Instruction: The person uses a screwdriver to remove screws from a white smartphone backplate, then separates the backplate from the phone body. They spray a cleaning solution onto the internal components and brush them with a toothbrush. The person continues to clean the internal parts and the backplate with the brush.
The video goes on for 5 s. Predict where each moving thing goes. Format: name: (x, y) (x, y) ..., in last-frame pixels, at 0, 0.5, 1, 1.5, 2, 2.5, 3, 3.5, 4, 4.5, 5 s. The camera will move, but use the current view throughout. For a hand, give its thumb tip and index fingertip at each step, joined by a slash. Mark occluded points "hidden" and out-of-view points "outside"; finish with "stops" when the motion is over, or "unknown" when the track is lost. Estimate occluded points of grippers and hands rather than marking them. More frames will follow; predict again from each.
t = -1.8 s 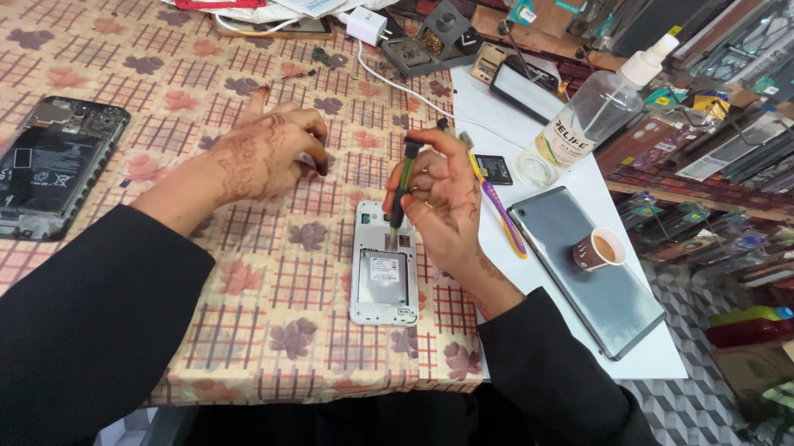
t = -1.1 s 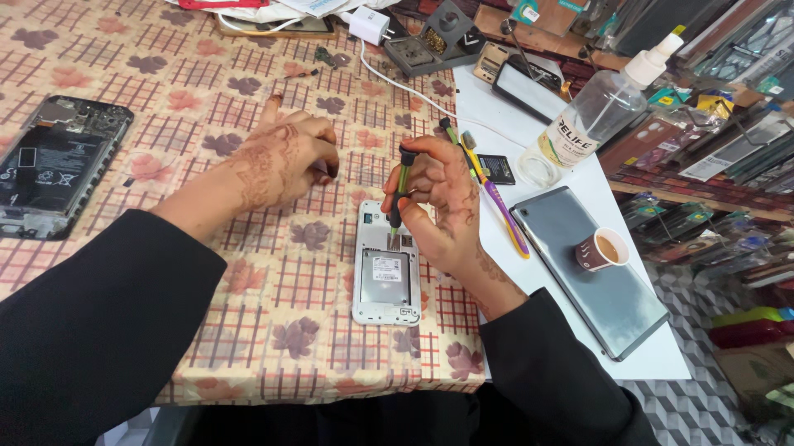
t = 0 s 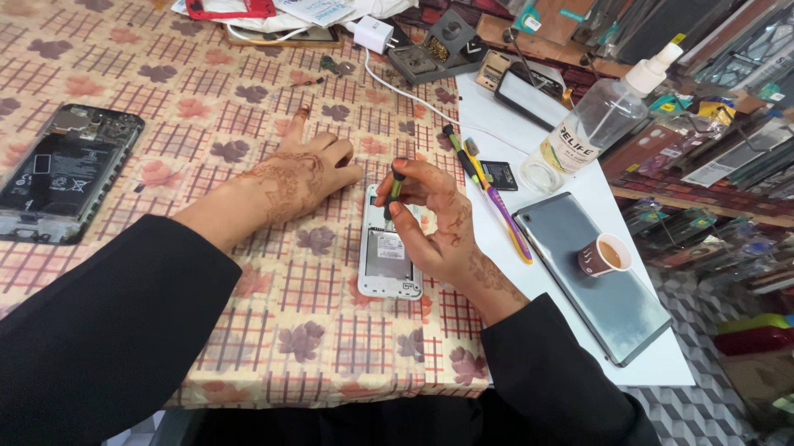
green and black screwdriver: (393, 193) (406, 189) (423, 200) (438, 228) (442, 232) (443, 243) (434, 253) (447, 247) stops
left hand: (321, 190)/(357, 175) (316, 182)/(349, 170) (361, 216)/(374, 173) (368, 306)/(396, 210) (370, 302)/(395, 204) (370, 301)/(398, 203) (366, 305)/(397, 204) (374, 303)/(393, 203) (378, 304)/(398, 202) (356, 316)/(407, 224) (375, 328)/(400, 282)
right hand: (394, 208)/(401, 166) (408, 199)/(429, 147) (426, 205)/(450, 146) (440, 238)/(463, 180) (445, 242)/(471, 191) (438, 259)/(467, 216) (439, 257)/(452, 219) (448, 266)/(474, 219) (443, 261)/(486, 211) (453, 257)/(495, 203) (459, 260)/(476, 217)

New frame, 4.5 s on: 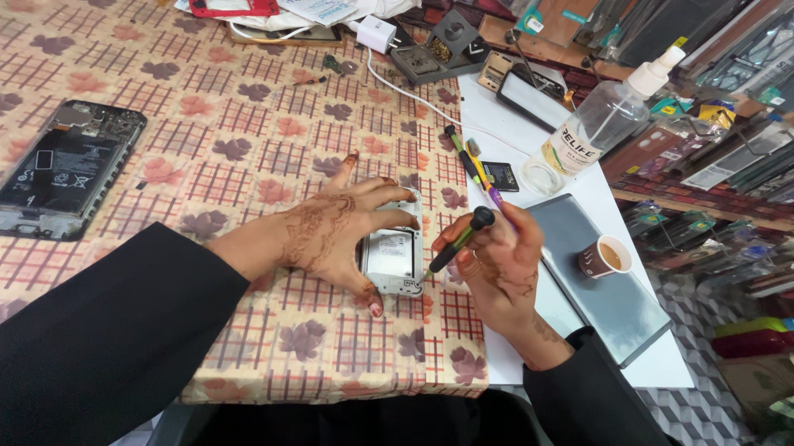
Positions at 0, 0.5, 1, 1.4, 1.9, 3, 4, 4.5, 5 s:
green and black screwdriver: (455, 245) (453, 248) (453, 250) (451, 253) (453, 251) (458, 248) (440, 269) stops
left hand: (361, 314)/(411, 223) (379, 327)/(404, 281) (380, 322)/(400, 287) (376, 315)/(401, 290) (382, 322)/(402, 287) (377, 247)/(380, 247) (318, 205)/(328, 200) (309, 201)/(315, 198) (319, 204)/(331, 200)
right hand: (458, 257)/(501, 203) (464, 260)/(482, 218) (445, 263)/(488, 220) (440, 269)/(485, 220) (456, 259)/(482, 209) (461, 258)/(503, 216) (431, 288)/(468, 257) (424, 292)/(466, 250) (429, 285)/(468, 244)

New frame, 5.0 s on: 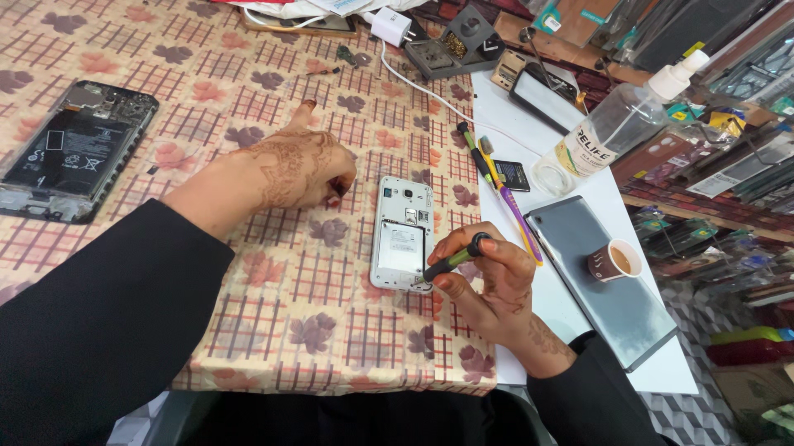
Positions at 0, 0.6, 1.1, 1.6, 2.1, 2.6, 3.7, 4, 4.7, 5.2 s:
left hand: (328, 195)/(340, 191) (321, 192)/(334, 188) (322, 197)/(332, 195) (319, 203)/(337, 197) (317, 220)/(328, 208) (325, 198)/(342, 174) (325, 205)/(346, 188) (326, 205)/(349, 190) (329, 202)/(352, 191) (330, 192)/(355, 185)

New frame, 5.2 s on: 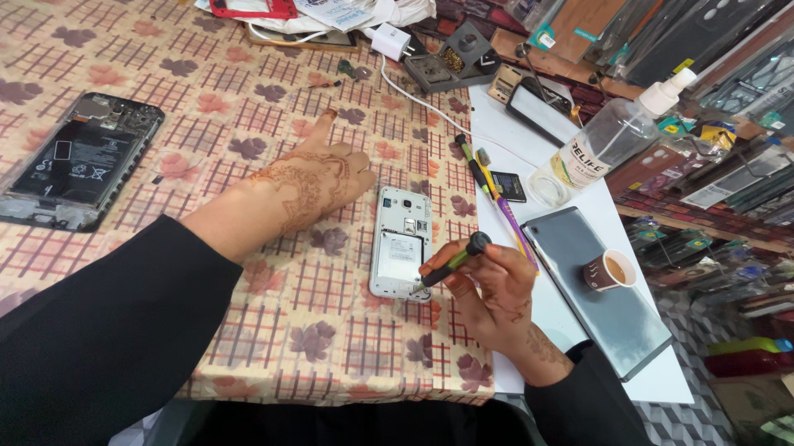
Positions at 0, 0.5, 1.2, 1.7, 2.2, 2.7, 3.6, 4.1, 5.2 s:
left hand: (332, 203)/(357, 196) (397, 298)/(419, 276) (395, 281)/(405, 262) (396, 294)/(411, 281) (396, 304)/(411, 285) (393, 299)/(409, 290) stops
right hand: (446, 279)/(484, 246) (449, 282)/(485, 235) (447, 279)/(495, 233) (448, 291)/(487, 253) (435, 288)/(480, 251) (452, 280)/(492, 239) (445, 284)/(501, 254) (450, 285)/(482, 242) (449, 284)/(496, 249)

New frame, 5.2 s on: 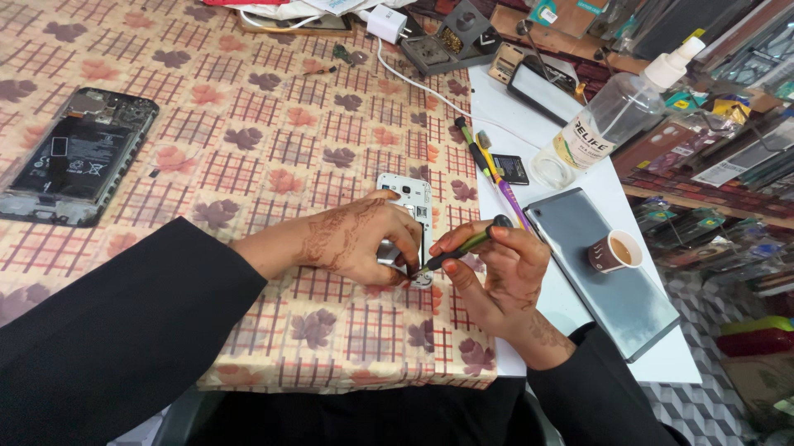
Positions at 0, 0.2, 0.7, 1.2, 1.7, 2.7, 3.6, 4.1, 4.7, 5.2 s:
green and black screwdriver: (460, 248) (474, 240) (459, 235) (471, 245) (456, 255) (445, 259) (437, 269) (436, 263) (436, 267) (437, 258)
white smartphone: (402, 230) (401, 229) (401, 229) (415, 240) (416, 243) (416, 241) stops
left hand: (394, 285)/(405, 278) (400, 269)/(406, 263) (329, 176)/(350, 177) (398, 261)/(407, 206) (404, 273)/(421, 214) (406, 250)/(417, 209) (394, 253)/(417, 207) (392, 247)/(417, 202) (382, 265)/(399, 257) (374, 276)/(393, 274)
right hand: (448, 268)/(493, 231) (457, 256)/(511, 227) (452, 243)/(483, 203) (456, 260)/(506, 210) (440, 274)/(483, 218) (430, 285)/(475, 243) (427, 285)/(473, 251) (434, 273)/(487, 243) (427, 286)/(476, 240) (435, 272)/(486, 226)

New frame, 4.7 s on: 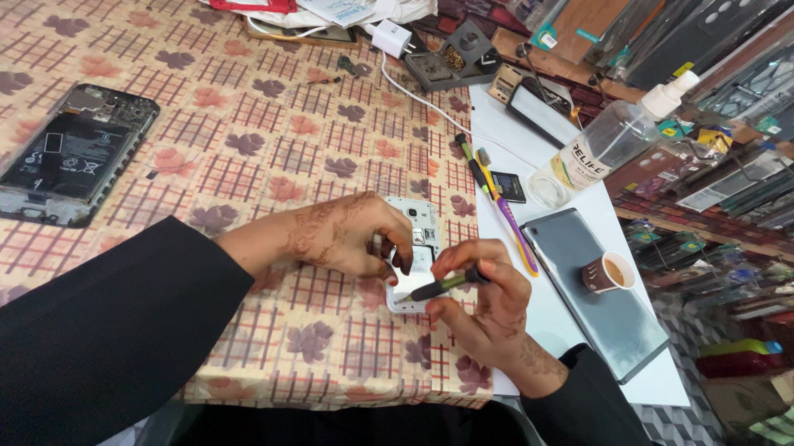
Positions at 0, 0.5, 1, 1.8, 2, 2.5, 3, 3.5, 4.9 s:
left hand: (386, 281)/(403, 273) (376, 291)/(395, 289) (382, 279)/(392, 286) (375, 305)/(397, 291) (375, 303)/(396, 292) (374, 299)/(395, 292) (376, 301)/(389, 290) (376, 304)/(390, 290) (345, 207)/(355, 188)
right hand: (430, 304)/(485, 262) (440, 291)/(495, 249) (434, 300)/(476, 261) (443, 291)/(484, 252) (443, 289)/(482, 252) (443, 289)/(482, 254) (431, 298)/(479, 261) (435, 298)/(484, 267) (445, 244)/(450, 219)

